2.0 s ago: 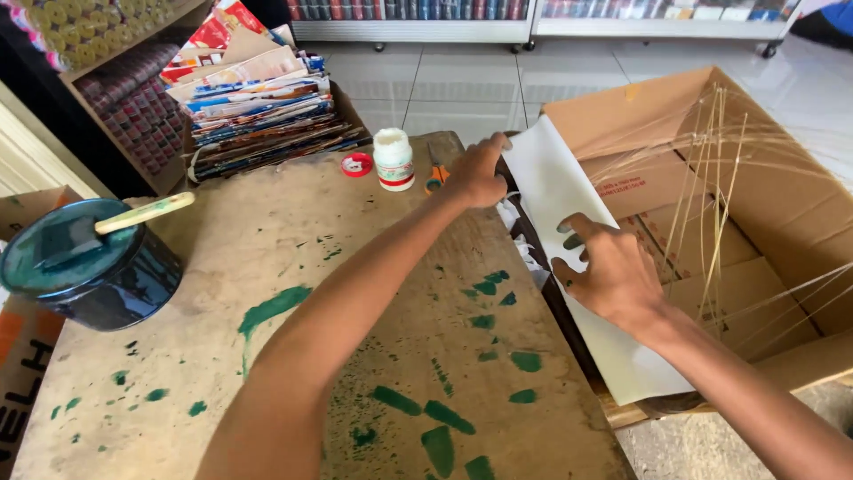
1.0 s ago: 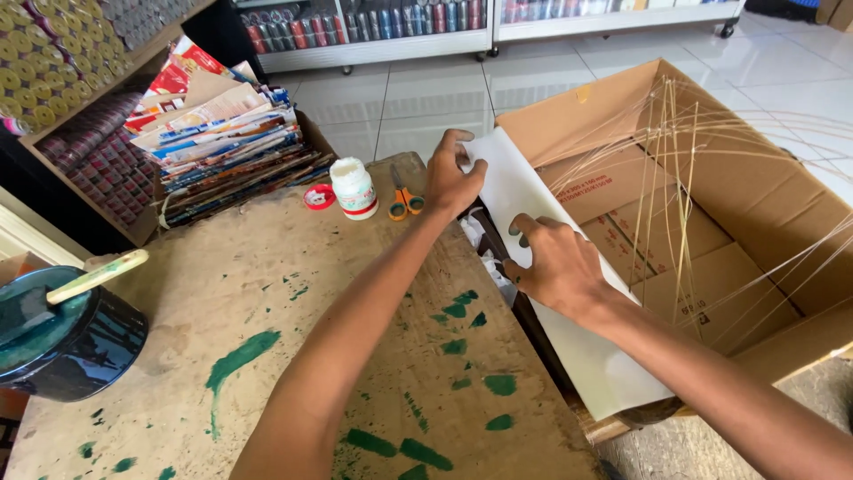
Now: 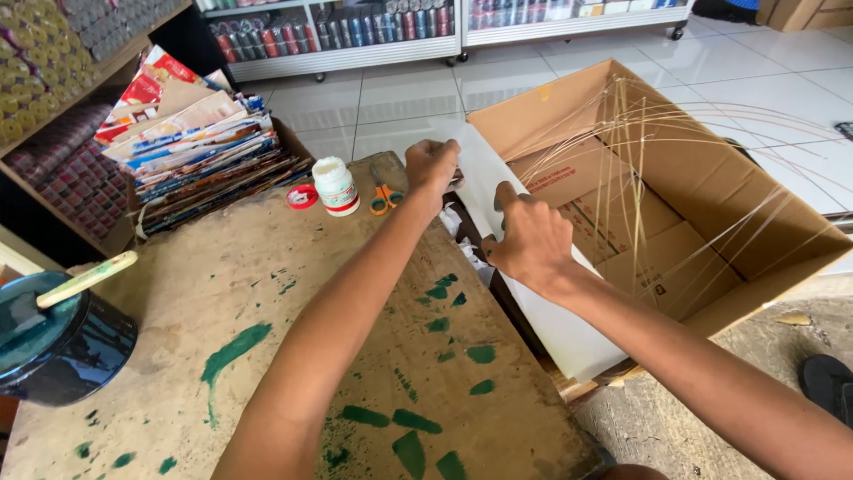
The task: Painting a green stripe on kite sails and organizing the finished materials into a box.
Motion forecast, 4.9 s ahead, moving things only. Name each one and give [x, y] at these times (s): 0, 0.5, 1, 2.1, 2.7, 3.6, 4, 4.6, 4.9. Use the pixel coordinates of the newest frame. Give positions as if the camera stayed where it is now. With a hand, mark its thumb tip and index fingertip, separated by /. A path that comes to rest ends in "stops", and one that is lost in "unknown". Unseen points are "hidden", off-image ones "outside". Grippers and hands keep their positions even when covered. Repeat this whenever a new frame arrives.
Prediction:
translucent white paper sheet: [530, 247] [524, 248] [541, 237] [552, 195] [521, 159] [578, 185] [579, 178] [406, 133] [447, 279]
left hand: [455, 149]/[451, 155] [456, 147]/[459, 159] [477, 97]/[489, 111] [483, 38]/[488, 58] [438, 26]/[440, 35] outside/[487, 1] outside [344, 21]/[345, 41] [246, 137]/[246, 158]
right hand: [494, 249]/[502, 214] [524, 253]/[521, 209] [590, 192]/[591, 139] [658, 227]/[622, 153] [572, 203]/[551, 108] [654, 160]/[663, 43] [642, 147]/[672, 22] [457, 289]/[423, 159] [327, 435]/[256, 322]

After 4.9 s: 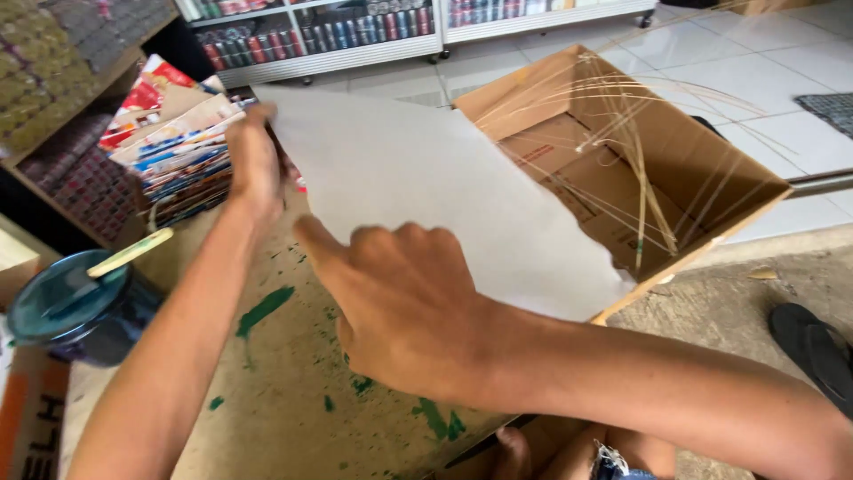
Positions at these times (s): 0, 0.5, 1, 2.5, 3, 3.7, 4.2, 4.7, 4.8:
translucent white paper sheet: [446, 220] [438, 283] [400, 301] [382, 327] [378, 325] [375, 305] stops
dark blue paint can with brush: [87, 309] [87, 309] [87, 309] [87, 309] [87, 309] [87, 309] [107, 295] [104, 272] [104, 272]
left hand: [272, 110]/[273, 128] [215, 262]/[234, 244] [186, 289]/[195, 299] [213, 303]/[196, 290] [212, 309]/[212, 306] [137, 341]/[102, 354] [105, 334]/[20, 318] [105, 306]/[35, 283] [105, 306]/[36, 284]
right hand: [367, 307]/[310, 227] [286, 445]/[225, 381] [229, 479]/[190, 420] [262, 326]/[257, 284] [256, 330]/[251, 291] [197, 314]/[202, 277] [151, 316]/[164, 266] [155, 286]/[166, 243] [153, 287]/[164, 244]

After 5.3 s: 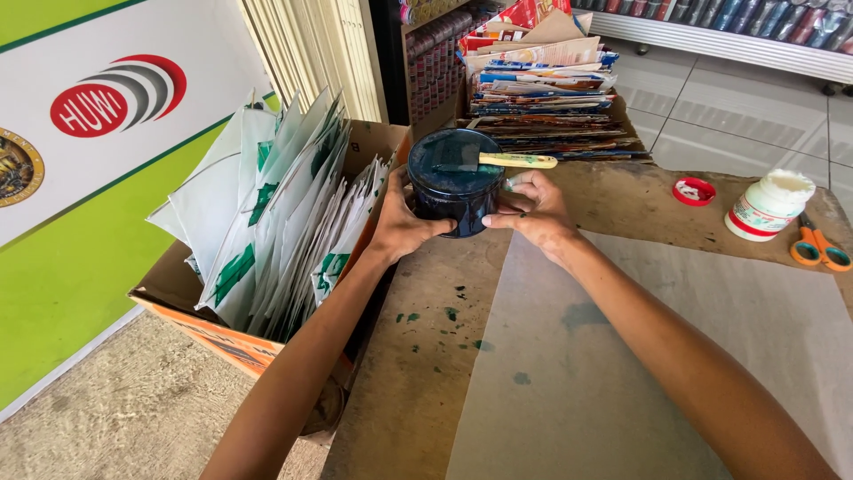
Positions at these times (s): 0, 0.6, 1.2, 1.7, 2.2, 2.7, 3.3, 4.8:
translucent white paper sheet: [653, 363] [653, 363] [647, 384] [643, 387] [632, 383] [640, 383] [645, 398] [666, 429]
left hand: [457, 221]/[418, 163] [537, 261]/[547, 246] [578, 241]/[591, 222] [581, 234]/[585, 218] [557, 232]/[572, 209] [590, 286]/[579, 246] [605, 329]/[584, 261] [647, 413]/[627, 314]
right hand: [486, 223]/[514, 183] [629, 297]/[632, 264] [670, 335]/[675, 290] [657, 329]/[658, 287] [632, 324]/[627, 281] [631, 325]/[628, 281] [651, 329]/[655, 285] [652, 362]/[674, 298]

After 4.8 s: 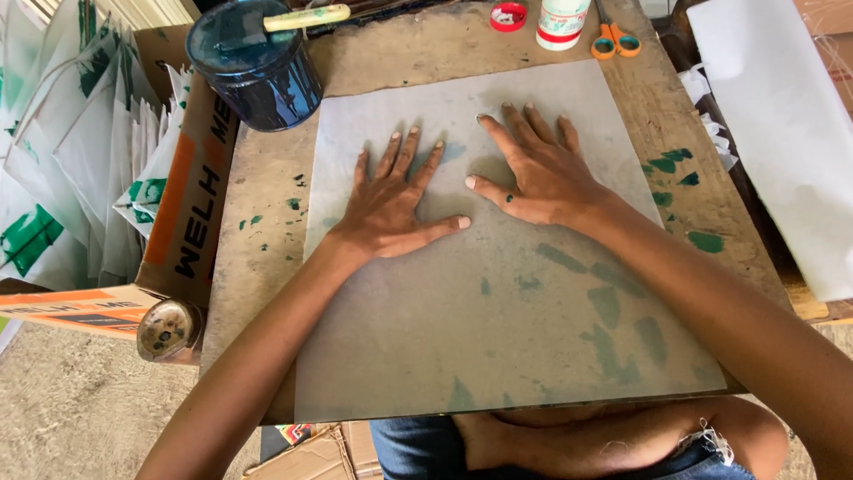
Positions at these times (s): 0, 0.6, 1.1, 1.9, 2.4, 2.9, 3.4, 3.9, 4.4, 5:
left hand: [467, 224]/[443, 145] [469, 227]/[444, 145] [482, 232]/[454, 143] [411, 166]/[364, 120] [459, 156]/[437, 102] [450, 156]/[431, 107] [448, 157]/[429, 110] [448, 156]/[429, 107] [447, 156]/[429, 108] [447, 164]/[444, 113]
right hand: [469, 180]/[483, 118] [468, 181]/[481, 120] [469, 185]/[484, 122] [478, 182]/[490, 123] [472, 182]/[492, 118] [473, 184]/[491, 121] [476, 187]/[491, 119] [477, 183]/[492, 116] [476, 182]/[494, 119] [496, 162]/[498, 114]

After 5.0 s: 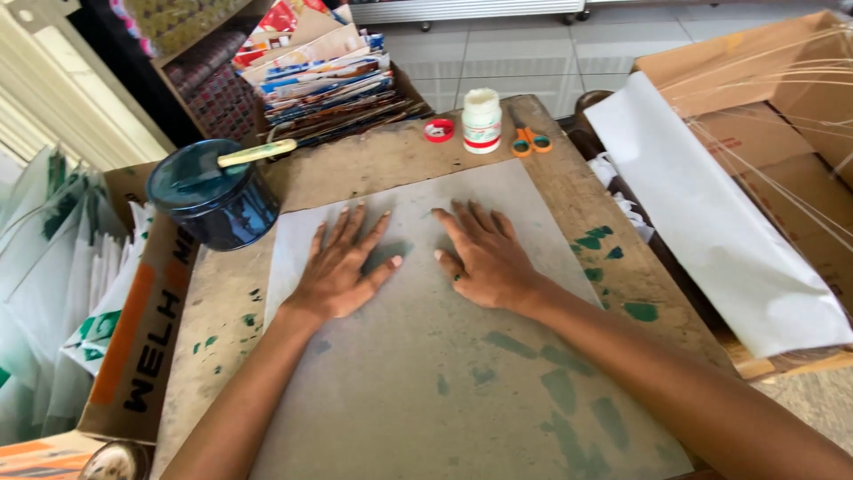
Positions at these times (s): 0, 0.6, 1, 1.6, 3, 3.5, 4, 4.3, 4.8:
left hand: [396, 264]/[389, 217] [413, 275]/[403, 226] [383, 251]/[362, 210] [382, 254]/[361, 213] [413, 290]/[394, 238] [433, 356]/[405, 274] [432, 396]/[401, 277] [435, 403]/[404, 280] [445, 443]/[413, 302]
right hand: [441, 256]/[438, 213] [439, 262]/[434, 206] [448, 248]/[466, 196] [408, 241]/[400, 188] [434, 278]/[418, 233] [434, 283]/[430, 228] [437, 363]/[424, 263] [458, 387]/[437, 267] [468, 422]/[435, 288]

